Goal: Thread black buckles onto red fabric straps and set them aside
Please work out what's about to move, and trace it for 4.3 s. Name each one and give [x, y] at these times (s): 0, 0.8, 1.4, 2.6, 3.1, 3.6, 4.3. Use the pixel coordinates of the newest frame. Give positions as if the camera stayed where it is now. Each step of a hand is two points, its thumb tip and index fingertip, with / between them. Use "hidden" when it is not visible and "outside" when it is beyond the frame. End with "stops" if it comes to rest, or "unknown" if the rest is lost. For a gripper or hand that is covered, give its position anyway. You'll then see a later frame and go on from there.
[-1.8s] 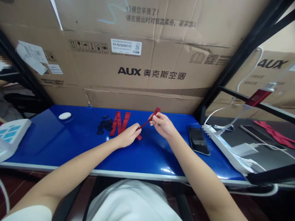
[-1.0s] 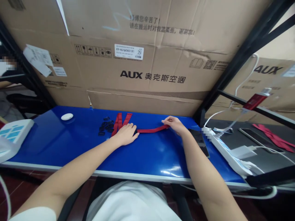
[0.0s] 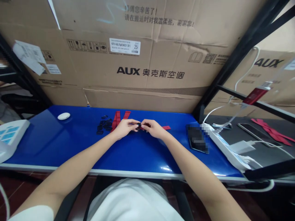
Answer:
red fabric strap: [156, 129] [156, 125] [155, 130] [139, 126] [141, 128] [140, 125] [139, 123]
black loop buckle: hidden [127, 133] [127, 131] [135, 127] [139, 128] [139, 126] [130, 125]
left hand: [140, 126]/[140, 123] [133, 128]/[131, 125] [130, 137]/[129, 131] [141, 131]/[141, 128] [138, 130]/[140, 127] [141, 128]/[140, 125] [131, 124]/[130, 123]
right hand: [142, 126]/[142, 128] [145, 122]/[147, 124] [142, 130]/[143, 131] [140, 127]/[141, 127] [142, 128]/[145, 129] [138, 129]/[142, 125] [151, 124]/[151, 123]

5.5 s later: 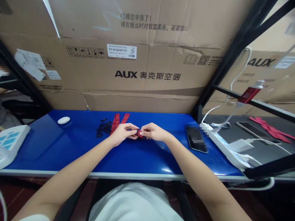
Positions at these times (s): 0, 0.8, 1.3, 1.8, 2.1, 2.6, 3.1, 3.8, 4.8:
red fabric strap: [140, 133] [139, 128] [137, 127] [138, 126] [140, 128] [141, 130] [142, 127] stops
black slider buckle: [138, 133] [140, 128] [136, 127] [138, 126] [139, 127] [146, 128] [141, 122] stops
black loop buckle: hidden hidden hidden [142, 127] [144, 128] [149, 128] [141, 119] stops
left hand: [139, 131]/[139, 129] [142, 132]/[143, 126] [141, 131]/[141, 125] [140, 130]/[136, 124] [138, 126]/[136, 125] [138, 130]/[138, 129] [141, 135]/[144, 129] [137, 131]/[136, 123] [139, 133]/[137, 125]
right hand: [140, 134]/[143, 138] [142, 130]/[145, 132] [140, 127]/[142, 128] [139, 131]/[138, 124] [138, 131]/[137, 125] [147, 131]/[143, 127] [148, 129]/[147, 124] [144, 132]/[146, 123] [144, 133]/[146, 123]

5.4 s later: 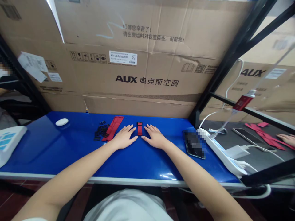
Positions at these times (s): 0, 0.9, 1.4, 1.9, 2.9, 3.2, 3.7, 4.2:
red fabric strap: [140, 130] [159, 122] [162, 122] stops
red fabric strap: hidden hidden [114, 125] [139, 130] [150, 137] [152, 133] [137, 134] [137, 134]
black slider buckle: [140, 126] [158, 121] stops
black loop buckle: [139, 123] [157, 118] [159, 119] stops
black slider buckle: hidden hidden hidden hidden [103, 123] [109, 120] [132, 132] [133, 132]
left hand: [137, 137]/[136, 128] [122, 128]/[120, 127] [117, 126]/[114, 125] [131, 133]/[133, 134] [106, 124]/[102, 123] [116, 121]/[115, 120] [132, 130]/[134, 128] [134, 133]/[134, 129]
right hand: [142, 137]/[144, 127] [158, 130]/[158, 126] [160, 130]/[162, 125] [147, 134]/[142, 125] [139, 139]/[140, 136] [141, 129]/[140, 130] [137, 133]/[139, 135] [137, 133]/[138, 135]

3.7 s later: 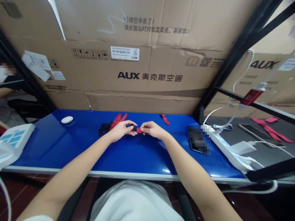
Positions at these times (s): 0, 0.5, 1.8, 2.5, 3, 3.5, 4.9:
red fabric strap: [140, 130] [140, 130] [143, 124] [148, 129] [145, 128] [140, 129] [137, 125]
right hand: [140, 129]/[142, 132] [140, 129]/[141, 131] [141, 125]/[144, 126] [140, 128]/[140, 129] [139, 127]/[140, 128] [140, 127]/[141, 129] [143, 130]/[142, 124]

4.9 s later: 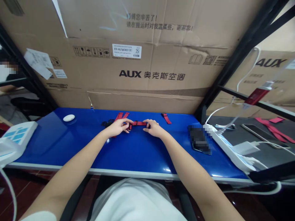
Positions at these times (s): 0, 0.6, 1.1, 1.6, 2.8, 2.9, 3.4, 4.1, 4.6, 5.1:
red fabric strap: [138, 123] [136, 125] [137, 125] [139, 129] [134, 125] [134, 124] [137, 123] [139, 129] [142, 129] [141, 125]
black slider buckle: [137, 123] [135, 125] [135, 125] [137, 129] [136, 125] [136, 124] [139, 124] [144, 128] [142, 122] [142, 122]
black loop buckle: [130, 126] hidden hidden hidden hidden hidden [144, 124] [148, 128] [142, 120] [142, 120]
left hand: [132, 125]/[133, 123] [134, 124]/[136, 123] [136, 123]/[137, 121] [138, 127]/[140, 124] [140, 130]/[139, 123] [139, 129]/[138, 122] [137, 128]/[134, 121] [136, 128]/[135, 127] [140, 134]/[143, 133] [138, 132]/[137, 125]
right hand: [144, 129]/[143, 123] [139, 127]/[137, 125] [138, 124]/[141, 127] [138, 128]/[141, 129] [138, 126]/[141, 126] [138, 127]/[140, 123] [138, 128]/[136, 121] [142, 132]/[140, 127] [147, 129]/[147, 123] [143, 132]/[146, 123]

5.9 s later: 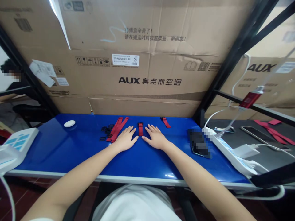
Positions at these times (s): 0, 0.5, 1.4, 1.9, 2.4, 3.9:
red fabric strap: [141, 130] [144, 126] [164, 123] stops
red fabric strap: [119, 129] [122, 125] [147, 137] [151, 137] [153, 137] [148, 137]
black slider buckle: [140, 126] [143, 123] [162, 120] stops
black loop buckle: [140, 123] [142, 122] [161, 118] stops
black slider buckle: hidden hidden hidden [102, 134] [103, 129] [136, 135]
left hand: [138, 136]/[136, 129] [120, 129]/[115, 127] [136, 135]/[138, 135] [102, 137]/[102, 134] [106, 129]/[102, 128] [143, 141]/[140, 134]
right hand: [143, 137]/[146, 127] [146, 135]/[144, 130] [149, 135]/[152, 137] [143, 140]/[142, 135] [144, 142]/[142, 139] [140, 138]/[140, 136]

